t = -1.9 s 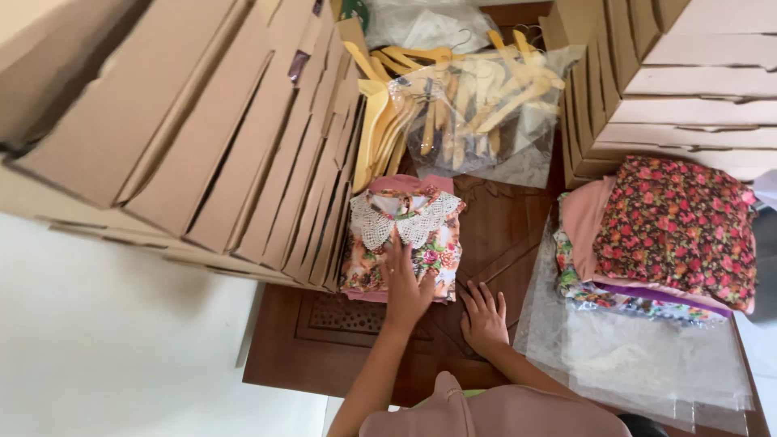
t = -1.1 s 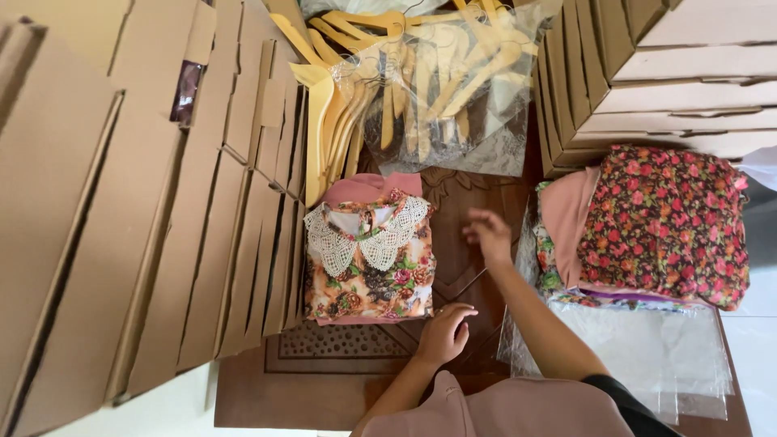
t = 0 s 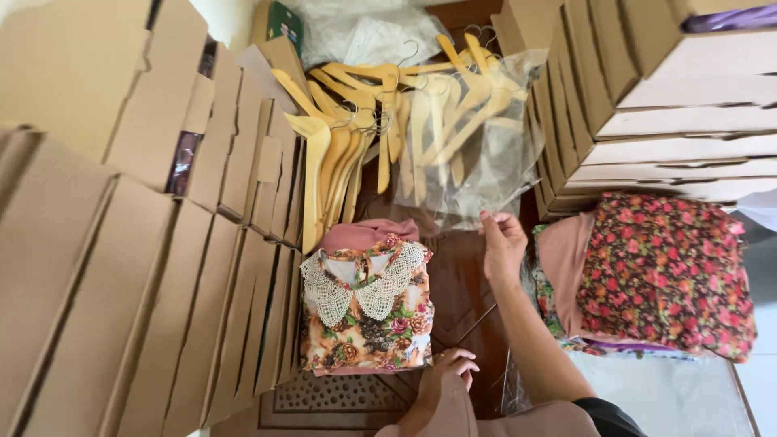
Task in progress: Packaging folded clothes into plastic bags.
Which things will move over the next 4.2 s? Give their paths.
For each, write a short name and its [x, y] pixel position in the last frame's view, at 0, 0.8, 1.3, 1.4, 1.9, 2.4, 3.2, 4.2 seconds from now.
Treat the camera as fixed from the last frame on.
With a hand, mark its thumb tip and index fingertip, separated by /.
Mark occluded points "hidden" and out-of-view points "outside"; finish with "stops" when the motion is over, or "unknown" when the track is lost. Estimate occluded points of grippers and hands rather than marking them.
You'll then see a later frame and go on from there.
clear plastic bag: [476, 152] [434, 382] [414, 374] [407, 361] [418, 403] [490, 360] [515, 368] [614, 434]
left hand: [469, 377]/[472, 370] [393, 387]/[429, 344] [402, 373]/[404, 359] [404, 372]/[406, 358] [462, 435]/[455, 417] [536, 422]/[529, 418] [584, 411]/[557, 371] [660, 317]/[659, 309]
right hand: [489, 218]/[493, 216] [514, 374]/[509, 389] [494, 364]/[511, 335] [505, 353]/[488, 335] [450, 372]/[455, 343] [506, 357]/[492, 348] [732, 340]/[741, 329] [730, 333]/[731, 329]

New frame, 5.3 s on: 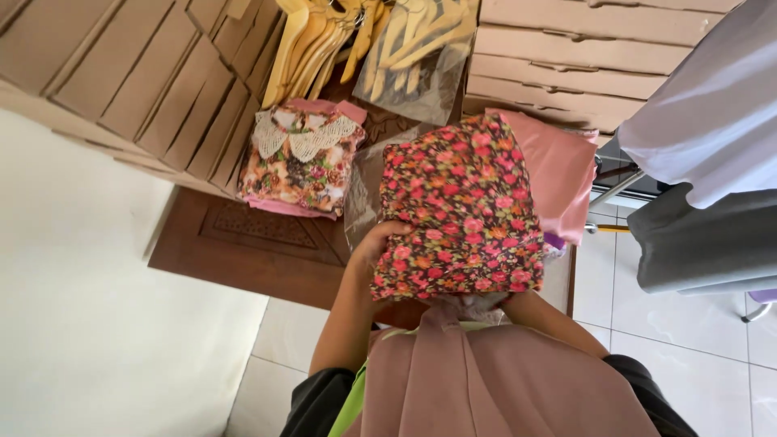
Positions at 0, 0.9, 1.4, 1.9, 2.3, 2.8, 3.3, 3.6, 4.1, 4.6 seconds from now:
clear plastic bag: [367, 188] [367, 188] [367, 188] [381, 208] [377, 221] [287, 237] [291, 233] [310, 227] [321, 218] [314, 213]
folded dark garment with red flowers: [459, 209] [457, 264] [456, 284] [501, 291] [482, 297] [431, 286] [453, 283] [468, 290] [450, 293] [429, 275]
left hand: [403, 228]/[421, 225] [399, 272]/[412, 267] [416, 286]/[428, 265] [414, 250]/[395, 224] [359, 220]/[353, 212] [276, 261]/[270, 261] [382, 276]/[360, 253] [389, 274]/[384, 268] [375, 253]/[374, 247] [369, 253]/[373, 239]
right hand: [459, 248]/[440, 247] [510, 311]/[488, 305] [505, 311]/[485, 301] [504, 317]/[484, 306] [501, 320]/[481, 307] [458, 316]/[442, 303] [487, 327]/[473, 310] [516, 344]/[503, 323] [525, 330]/[515, 309] [513, 308]/[506, 287]

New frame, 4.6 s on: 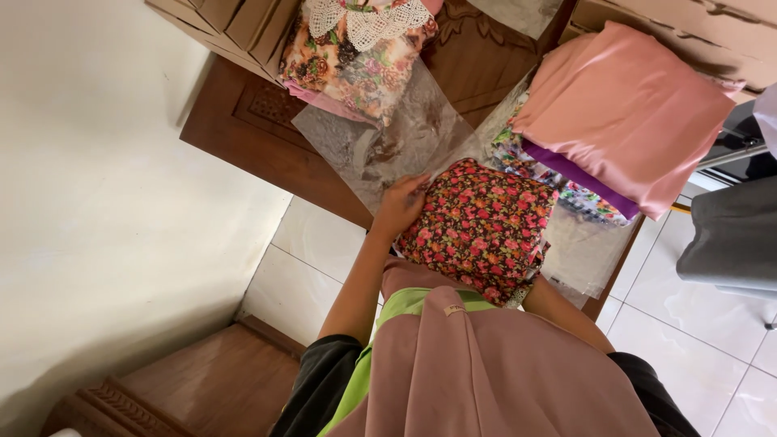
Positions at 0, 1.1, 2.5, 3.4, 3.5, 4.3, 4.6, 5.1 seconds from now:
clear plastic bag: [382, 134] [416, 154] [476, 180] [463, 199] [459, 193] [455, 182] stops
folded dark garment with red flowers: [477, 228] [470, 215] [482, 203] [455, 188] [451, 179] [435, 170] [440, 168] [421, 170]
left hand: [420, 190]/[429, 175] [480, 215]/[536, 172] [508, 289]/[546, 272] [515, 305]/[536, 273] [512, 302]/[535, 266] [454, 271]/[492, 256] [390, 162]/[385, 136] [372, 199]/[354, 179]
right hand: [563, 287]/[560, 263] [504, 228]/[513, 207] [514, 257]/[535, 245] [518, 281]/[541, 273] [519, 282]/[542, 274] [496, 207]/[494, 201] [475, 206]/[472, 202] [476, 181]/[493, 187]

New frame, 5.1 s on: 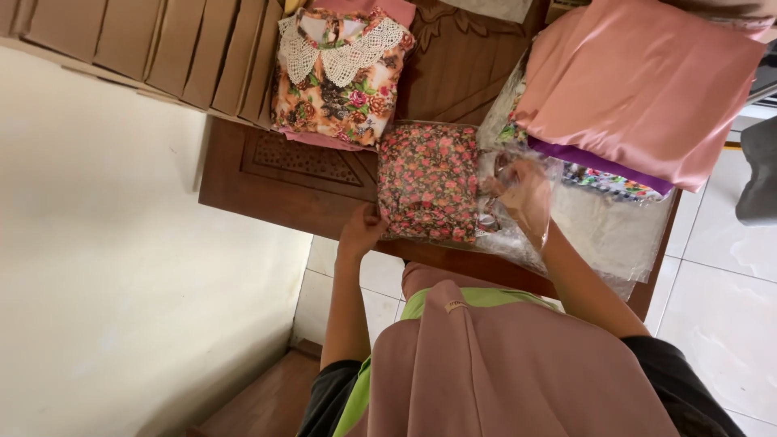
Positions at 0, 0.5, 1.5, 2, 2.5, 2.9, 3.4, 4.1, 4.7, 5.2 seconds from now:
clear plastic bag: [461, 191] [462, 193] [455, 204] [447, 199] [446, 209] [479, 199] [454, 178] [441, 174] [439, 169] [442, 149]
folded dark garment with red flowers: [429, 182] [440, 187] [433, 203] [423, 197] [423, 207] [462, 224] [446, 198] [432, 202] [429, 180] [434, 177]
left hand: [387, 221]/[365, 204] [377, 201]/[366, 190] [386, 244]/[373, 233] [471, 224]/[431, 165] [476, 153]/[471, 130] [438, 156]/[437, 158] [400, 149]/[398, 144] [383, 144]/[381, 138] [361, 147]/[349, 125] [347, 133]/[341, 116]
right hand: [488, 182]/[507, 184] [491, 187]/[489, 193] [471, 199]/[469, 184] [477, 212]/[470, 190] [531, 256]/[529, 254] [611, 222]/[607, 214] [568, 147]/[576, 130] [557, 103]/[553, 88] [558, 134]/[551, 131] [522, 136]/[517, 133]

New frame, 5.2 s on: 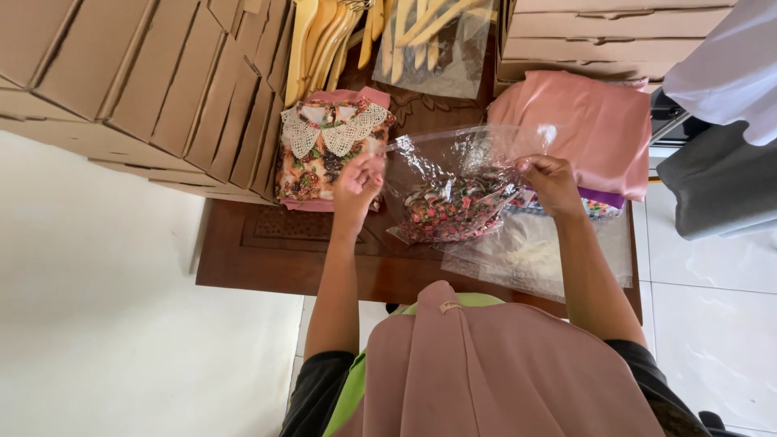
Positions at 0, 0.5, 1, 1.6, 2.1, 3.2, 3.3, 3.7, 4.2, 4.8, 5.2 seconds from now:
clear plastic bag: [459, 185] [459, 194] [456, 194] [454, 192] [457, 203] [454, 202] [453, 200] [453, 197] [454, 200] [451, 190] [457, 194]
left hand: [380, 179]/[373, 165] [379, 178]/[390, 172] [377, 182]/[383, 177] [375, 182]/[376, 181] [381, 186]/[380, 189] [380, 193]/[378, 195] [380, 194]/[378, 195] [378, 192]/[377, 191] [377, 193]/[377, 193] [378, 190]/[376, 189] [384, 176]/[374, 172]
right hand: [520, 168]/[515, 167] [517, 170]/[523, 168] [528, 184]/[534, 170] [529, 178]/[533, 166] [530, 164]/[536, 163] [511, 183]/[513, 177] [511, 180]/[511, 173] [523, 176]/[538, 179] [536, 172]/[536, 171] [525, 180]/[516, 184] [527, 178]/[537, 168]

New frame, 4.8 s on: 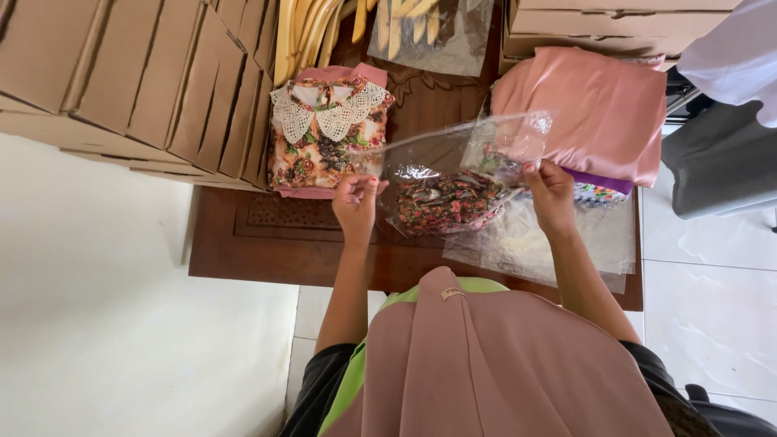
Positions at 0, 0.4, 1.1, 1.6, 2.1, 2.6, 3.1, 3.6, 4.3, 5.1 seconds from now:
clear plastic bag: [449, 180] [455, 183] [454, 208] [470, 222] stops
folded dark garment with red flowers: [449, 203] [455, 209] [454, 216] [472, 224] stops
left hand: [372, 179]/[370, 178] [378, 165]/[367, 161] [404, 229]/[401, 195] [410, 178]/[408, 184] [441, 205]/[405, 181] [478, 211]/[468, 177] stops
right hand: [527, 169]/[517, 172] [528, 165]/[539, 154] [511, 223]/[513, 199] [536, 182]/[535, 185] [527, 194]/[551, 183] [486, 218]/[502, 188] stops

